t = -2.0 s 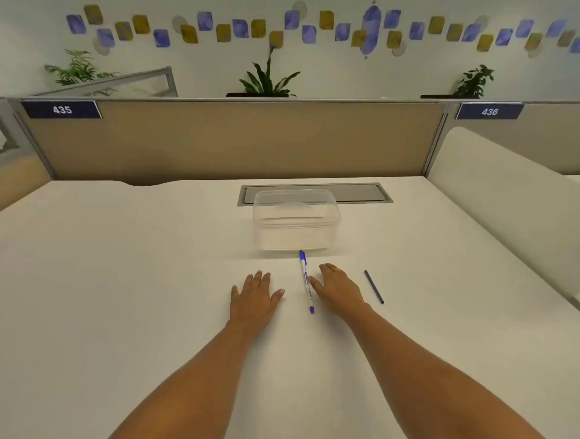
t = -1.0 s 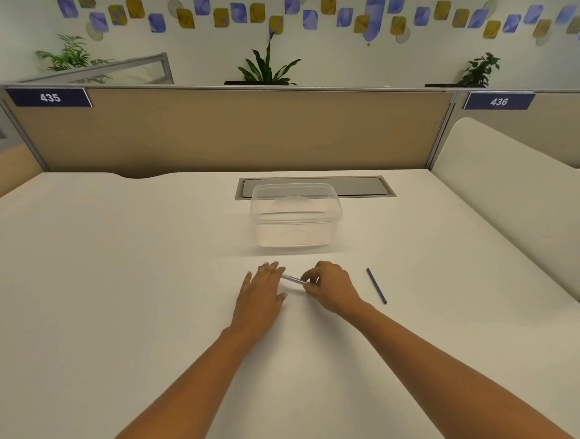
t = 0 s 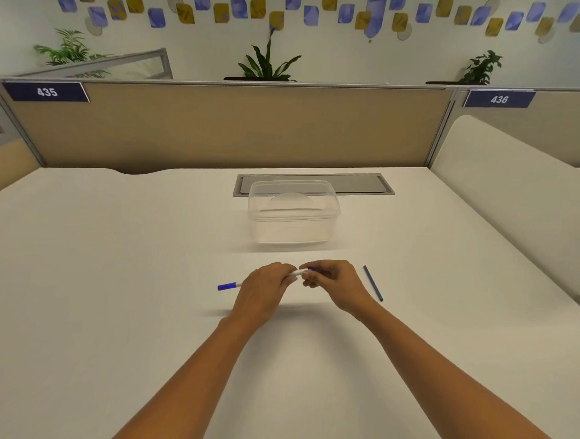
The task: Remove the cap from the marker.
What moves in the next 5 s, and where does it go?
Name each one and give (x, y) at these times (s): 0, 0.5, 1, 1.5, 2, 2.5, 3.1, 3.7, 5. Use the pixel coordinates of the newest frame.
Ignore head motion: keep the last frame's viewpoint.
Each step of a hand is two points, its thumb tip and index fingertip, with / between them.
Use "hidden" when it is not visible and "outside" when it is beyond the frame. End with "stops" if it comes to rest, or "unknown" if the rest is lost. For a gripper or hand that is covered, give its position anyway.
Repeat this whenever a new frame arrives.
white marker with blue tip cap: (263, 279) (260, 272) (257, 270) (255, 268) (254, 270) (255, 267) (258, 264) (256, 263) (259, 267)
left hand: (295, 270)/(295, 267) (296, 260)/(296, 259) (295, 259)/(294, 257) (295, 260)/(291, 260) (290, 262)/(288, 260) (293, 257)/(292, 255) (296, 257)/(294, 255) (290, 253)/(289, 251) (296, 260)/(294, 259)
right hand: (305, 271)/(299, 268) (306, 257)/(308, 268) (305, 253)/(306, 267) (306, 248)/(307, 270) (301, 254)/(300, 267) (305, 254)/(304, 263) (308, 246)/(311, 267) (303, 254)/(299, 254) (309, 244)/(315, 274)

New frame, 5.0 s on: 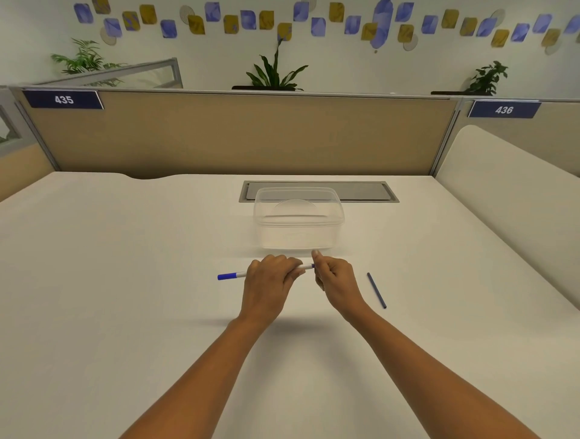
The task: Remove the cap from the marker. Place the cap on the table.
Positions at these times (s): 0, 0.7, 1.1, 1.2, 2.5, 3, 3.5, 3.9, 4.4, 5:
white marker with blue tip cap: (265, 272) (260, 271) (257, 267) (257, 267) (288, 248) (297, 289) (328, 277) (331, 281) (339, 269) (341, 263)
small blue end cap: (314, 265) hidden hidden hidden (293, 233) (272, 238) (278, 272) (282, 274) (286, 275) (281, 266)
left hand: (301, 265)/(299, 264) (299, 256)/(300, 254) (298, 256)/(299, 256) (300, 254)/(298, 255) (289, 237)/(301, 245) (286, 245)/(289, 250) (285, 276)/(284, 272) (291, 276)/(283, 280) (280, 272)/(277, 280) (269, 266)/(270, 276)
right hand: (313, 250)/(319, 279) (306, 257)/(300, 255) (304, 253)/(301, 259) (304, 251)/(302, 259) (295, 248)/(297, 241) (286, 259)/(272, 261) (288, 269)/(285, 274) (287, 275)/(286, 279) (294, 274)/(292, 269) (299, 267)/(296, 261)

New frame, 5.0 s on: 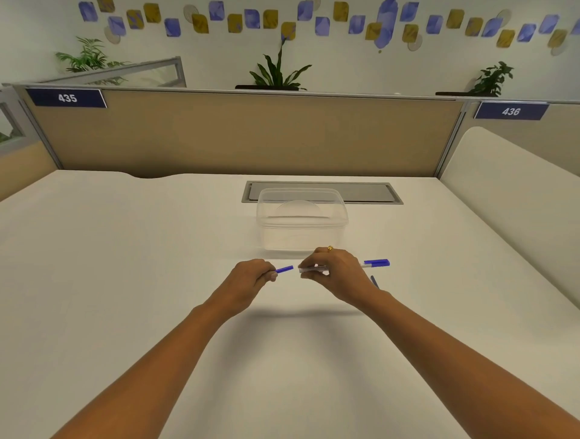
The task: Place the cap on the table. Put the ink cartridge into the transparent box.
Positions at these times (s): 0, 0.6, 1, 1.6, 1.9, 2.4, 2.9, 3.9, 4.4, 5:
white marker with blue tip cap: (344, 266) (335, 271) (318, 273) (288, 265) (297, 268) (282, 261) (286, 262) (254, 264) (275, 283) (291, 294)
small blue end cap: (284, 270) (275, 285) (268, 298) (253, 298) (246, 299) stops
dark blue ink cartridge: hidden hidden hidden hidden hidden hidden hidden (294, 297) (320, 284) (313, 218)
left hand: (272, 268)/(272, 279) (268, 286)/(271, 286) (266, 294)/(263, 285) (295, 270)/(294, 265) (301, 276)/(298, 269) (289, 270)/(285, 262) (293, 273)/(290, 268) (264, 268)/(263, 266) (282, 286)/(277, 291) (303, 295)/(286, 296)
right hand: (301, 269)/(299, 264) (302, 288)/(298, 283) (306, 294)/(301, 292) (317, 296)/(298, 292) (328, 288)/(315, 277) (331, 291)/(317, 282) (332, 292)/(318, 284) (303, 304)/(299, 301) (333, 295)/(330, 291) (323, 227)/(323, 225)

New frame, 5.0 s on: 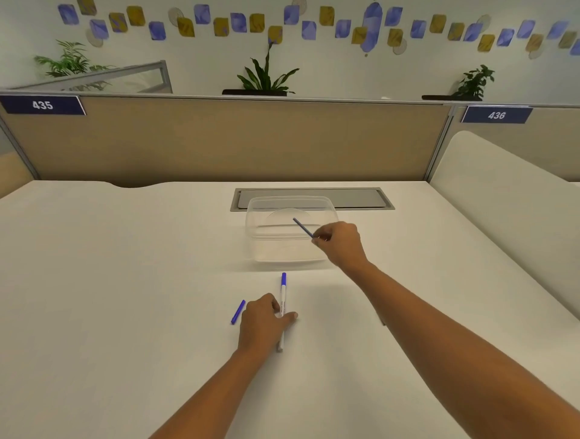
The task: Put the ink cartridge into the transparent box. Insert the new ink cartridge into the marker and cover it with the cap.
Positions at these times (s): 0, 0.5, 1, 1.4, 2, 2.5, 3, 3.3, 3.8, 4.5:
white marker with blue tip cap: (283, 310) (281, 312) (281, 312) (281, 312) (281, 309) (276, 297) (261, 291) (262, 292) (262, 292) (250, 287)
dark blue ink cartridge: (304, 228) (286, 252) stops
dark blue ink cartridge: (382, 320) hidden hidden hidden (373, 301) (342, 291) (330, 285) (329, 284) (329, 288) (292, 287)
left hand: (296, 310)/(278, 312) (271, 299)/(273, 302) (272, 301)/(274, 304) (272, 305)/(274, 308) (290, 303)/(274, 309) (278, 296)/(277, 299) (270, 288)/(271, 287) (269, 287)/(271, 287) (269, 287)/(272, 288) (258, 280)/(260, 281)
right hand: (315, 238)/(315, 236) (307, 220)/(304, 221) (312, 222)/(308, 222) (363, 282)/(359, 280) (379, 306)/(375, 309) (342, 290)/(340, 292) (322, 272)/(333, 246) (317, 269)/(331, 248) (313, 270)/(330, 254) (279, 296)/(293, 258)

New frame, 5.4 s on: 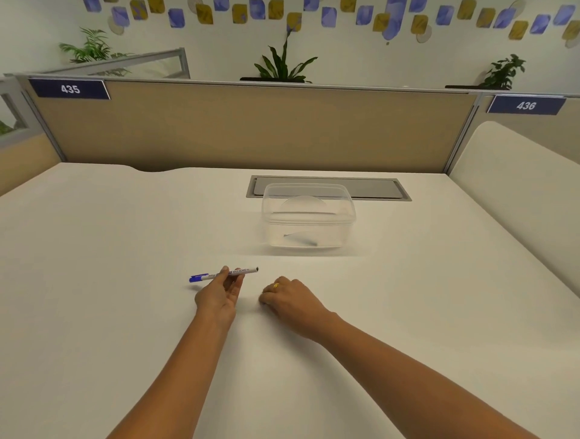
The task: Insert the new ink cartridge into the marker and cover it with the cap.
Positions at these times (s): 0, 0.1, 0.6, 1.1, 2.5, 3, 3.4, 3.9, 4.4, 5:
white marker with blue tip cap: (224, 274) (231, 273) (278, 252) (280, 261) (290, 256) (291, 256) (291, 258) (290, 256) (287, 256) (279, 257)
small blue end cap: hidden hidden (300, 265) (320, 262) (317, 228) (320, 230) (321, 232) (321, 235) (320, 234) (324, 241)
left hand: (229, 269)/(228, 273) (237, 266)/(236, 270) (276, 250)/(285, 254) (287, 257)/(288, 259) (291, 260)/(285, 258) (291, 260)/(286, 259) (292, 260)/(288, 259) (293, 258)/(288, 258) (289, 256)/(290, 249) (287, 256)/(288, 246)
right hand: (271, 297)/(265, 299) (279, 293)/(276, 297) (294, 265)/(287, 254) (316, 247)/(312, 242) (325, 217)/(325, 212) (332, 219)/(328, 215) (331, 222)/(328, 219) (322, 225)/(322, 228) (328, 228)/(320, 230) (328, 234)/(326, 244)

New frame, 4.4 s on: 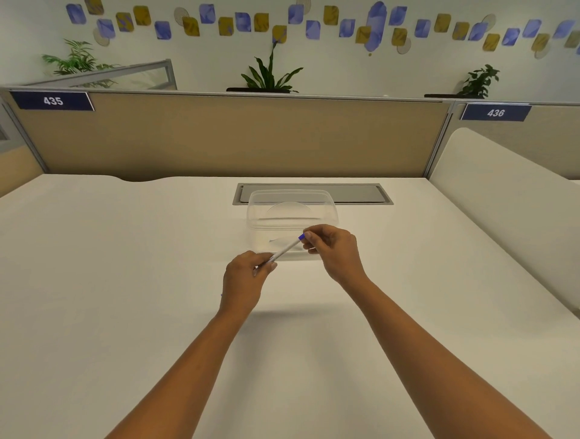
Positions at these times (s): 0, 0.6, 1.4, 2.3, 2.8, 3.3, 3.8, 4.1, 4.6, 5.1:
small blue end cap: (302, 238) (306, 244) (304, 252) (310, 256) (313, 257) (308, 250) hidden hidden hidden hidden
left hand: (272, 260)/(274, 253) (270, 260)/(272, 250) (269, 261)/(274, 258) (274, 254)/(279, 249) (277, 258)/(278, 254) (276, 263)/(281, 264) (276, 261)/(279, 260) (276, 260)/(280, 259) (277, 269)/(276, 266) (279, 269)/(277, 269)
right hand: (309, 232)/(302, 234) (309, 238)/(308, 248) (309, 243)/(307, 262) (309, 250)/(316, 269) (310, 244)/(313, 266) (311, 249)/(307, 255) (311, 250)/(313, 261) (311, 248)/(317, 264) (309, 250)/(317, 268) (310, 251)/(313, 272)

